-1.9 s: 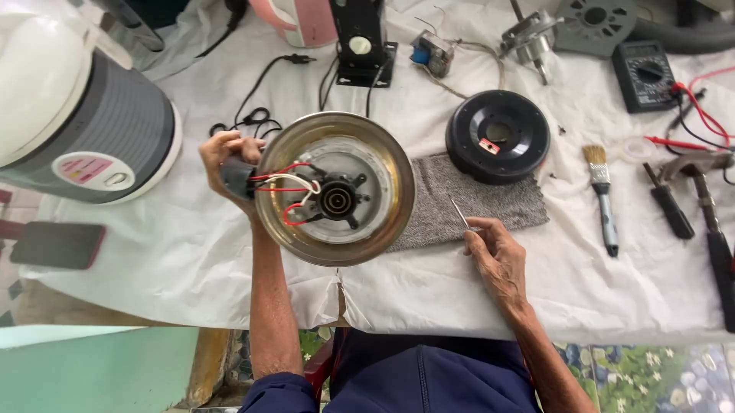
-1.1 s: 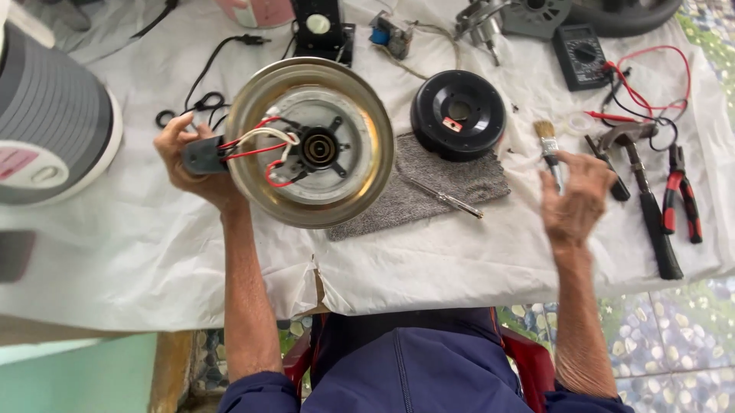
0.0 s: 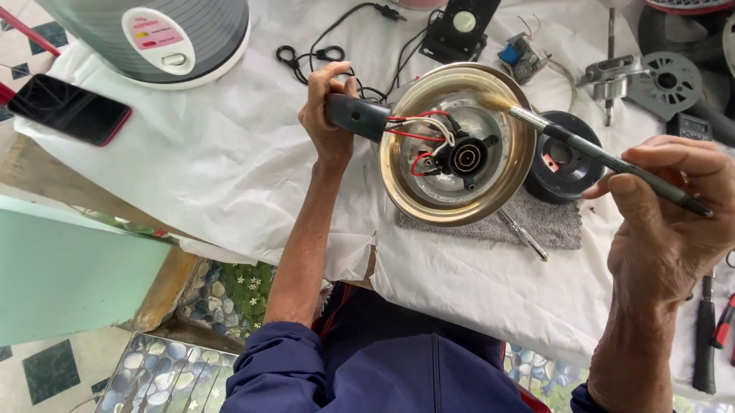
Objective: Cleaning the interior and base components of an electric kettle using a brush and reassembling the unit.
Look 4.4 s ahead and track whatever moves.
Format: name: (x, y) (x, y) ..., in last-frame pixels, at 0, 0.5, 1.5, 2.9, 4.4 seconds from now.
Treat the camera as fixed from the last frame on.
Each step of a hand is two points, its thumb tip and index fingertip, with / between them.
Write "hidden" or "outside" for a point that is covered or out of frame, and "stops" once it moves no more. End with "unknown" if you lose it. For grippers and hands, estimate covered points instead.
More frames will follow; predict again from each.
stainless steel electric kettle: (456, 145) (459, 143) (473, 137) (528, 139) (489, 155)
black-handled paintbrush: (591, 151) (542, 165) (548, 163) (688, 354) (557, 281)
left hand: (351, 79)/(345, 73) (354, 79)/(348, 74) (364, 85)/(367, 80) (528, 80)/(532, 56) (488, 78)/(503, 47)
right hand: (615, 171)/(644, 161) (609, 169)/(595, 170) (619, 194)/(606, 177) outside/(716, 373) (574, 303)/(570, 300)

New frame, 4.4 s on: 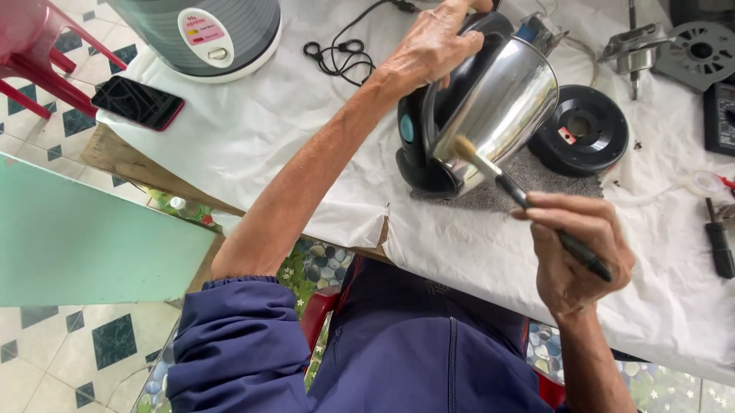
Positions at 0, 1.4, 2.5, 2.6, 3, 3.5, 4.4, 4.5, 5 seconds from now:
stainless steel electric kettle: (482, 112) (523, 124) (484, 98) (488, 97) (485, 103) (481, 106) (485, 118) (489, 118) (513, 108)
black-handled paintbrush: (526, 202) (562, 251) (646, 171) (682, 148) (619, 126) (596, 157) (583, 201) (587, 200) (607, 204)
left hand: (474, 37)/(487, 8) (549, 69)/(548, 87) (429, 59)/(431, 55) (437, 58)/(436, 55) (433, 75)/(448, 72) (421, 77)/(430, 77) (421, 107)/(436, 105) (422, 112)/(442, 107) (437, 98)/(442, 99)
right hand: (539, 217)/(537, 216) (579, 254)/(569, 251) (681, 168)/(659, 173) (689, 155)/(674, 152) (592, 111)/(591, 102) (551, 131)/(548, 113) (554, 166)/(551, 152) (554, 161)/(560, 146) (582, 174)/(583, 106)

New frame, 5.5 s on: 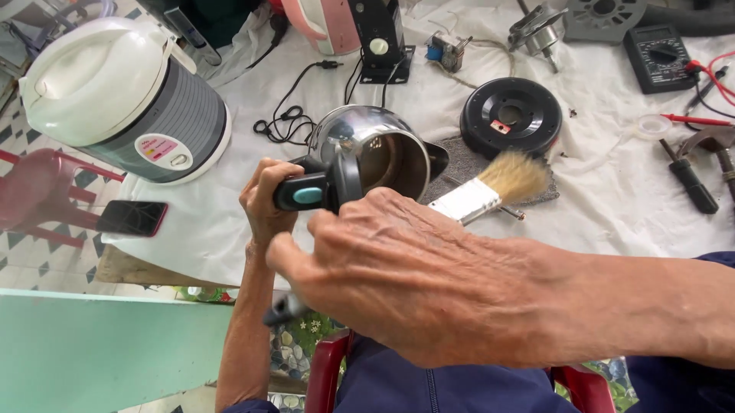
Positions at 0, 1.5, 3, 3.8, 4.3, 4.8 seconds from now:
stainless steel electric kettle: (367, 161) (363, 164) (375, 146) (374, 142) (378, 137) (379, 132)
black-handled paintbrush: (442, 216) (465, 158) (550, 114) (522, 114) (451, 163) (481, 151)
left hand: (303, 176)/(298, 173) (303, 182)/(300, 180) (313, 148)/(310, 151) (315, 143)/(314, 140) (332, 130)/(323, 133) (349, 124)/(350, 90)
right hand: (340, 267)/(338, 281) (442, 196)/(432, 141) (550, 87)/(534, 112) (536, 84)/(511, 120) (428, 160)/(438, 168) (467, 131)/(463, 154)

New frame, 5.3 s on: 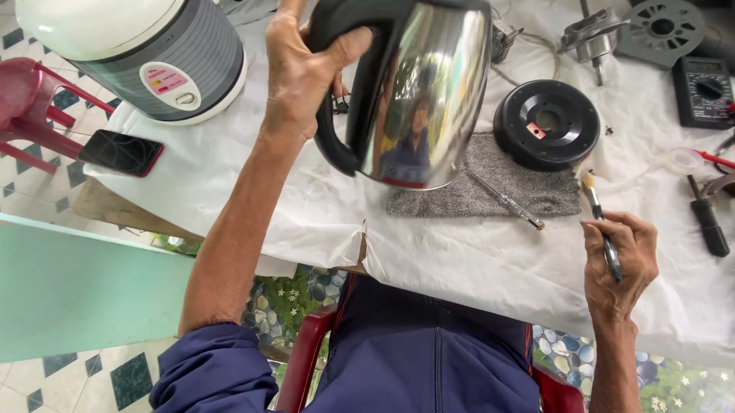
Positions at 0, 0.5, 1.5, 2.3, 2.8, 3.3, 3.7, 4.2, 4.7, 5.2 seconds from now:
stainless steel electric kettle: (416, 92) (386, 114) (358, 137) (360, 135) (360, 133) (362, 134) stops
black-handled paintbrush: (601, 224) (597, 229) (603, 232) (608, 231) (498, 222) (453, 193) (435, 206) (447, 183) (402, 229) (403, 243)
left hand: (372, 33)/outside (298, 79)/(295, 85) (272, 150)/(291, 162) (272, 149)/(293, 161) (275, 148)/(289, 157) (274, 146)/(288, 164) stops
right hand: (587, 223)/(592, 220) (584, 232)/(588, 232) (594, 232)/(593, 229) (614, 234)/(603, 228) (497, 233)/(495, 222) (455, 199)/(450, 191) (441, 204)/(428, 201) (448, 188)/(437, 179) (404, 230)/(392, 229) (401, 252)/(393, 248)

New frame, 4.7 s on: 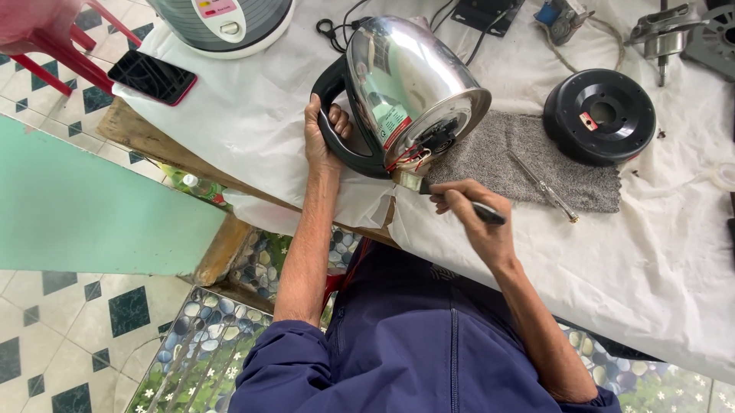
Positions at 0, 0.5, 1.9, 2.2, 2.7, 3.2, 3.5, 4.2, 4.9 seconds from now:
stainless steel electric kettle: (411, 92) (413, 90) (405, 91) (445, 64) (472, 109) (486, 109) stops
black-handled paintbrush: (442, 193) (443, 206) (631, 223) (638, 222) (657, 223) (571, 188) (611, 163) (579, 200) (565, 198)
left hand: (315, 93)/(330, 118) (314, 92)/(331, 116) (388, 153)/(376, 142) (446, 85)/(439, 56) (473, 139)/(479, 90) (477, 144)/(482, 102) (481, 149)/(478, 108) (479, 146)/(475, 106) (485, 145)/(481, 102)
right hand: (444, 194)/(431, 191) (438, 214)/(432, 208) (620, 227)/(627, 216) (629, 228)/(635, 216) (663, 229)/(651, 221) (593, 193)/(569, 183) (639, 169)/(614, 158) (597, 203)/(571, 200) (574, 203)/(554, 190)

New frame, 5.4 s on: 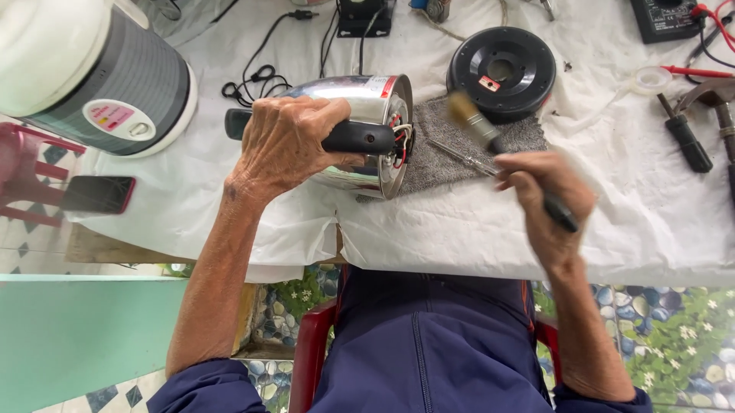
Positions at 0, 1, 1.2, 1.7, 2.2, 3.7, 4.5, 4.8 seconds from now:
stainless steel electric kettle: (347, 132) (338, 125) (339, 125) (344, 125) (355, 125) (330, 125) (305, 117) (296, 123)
black-handled paintbrush: (511, 161) (552, 152) stops
thin clear-handled screwdriver: (471, 162) (502, 159) (509, 155) (488, 169) stops
round black kettle base cover: (501, 72) (501, 72) (501, 72) (501, 72) (501, 72) (491, 76) (451, 99) (405, 123)
left hand: (360, 161)/(337, 126) (350, 152)/(321, 114) (346, 158)/(318, 122) (356, 158)/(326, 128) (369, 164)/(319, 140) (360, 157)/(313, 140) (318, 153)/(285, 134) (314, 158)/(284, 139)
right hand: (517, 174)/(503, 161) (512, 173)/(511, 161) (524, 170)/(521, 157) (387, 141)/(392, 120) (391, 132)/(392, 128) (511, 121)/(493, 78) (443, 151)/(454, 93) (394, 186)/(403, 118)

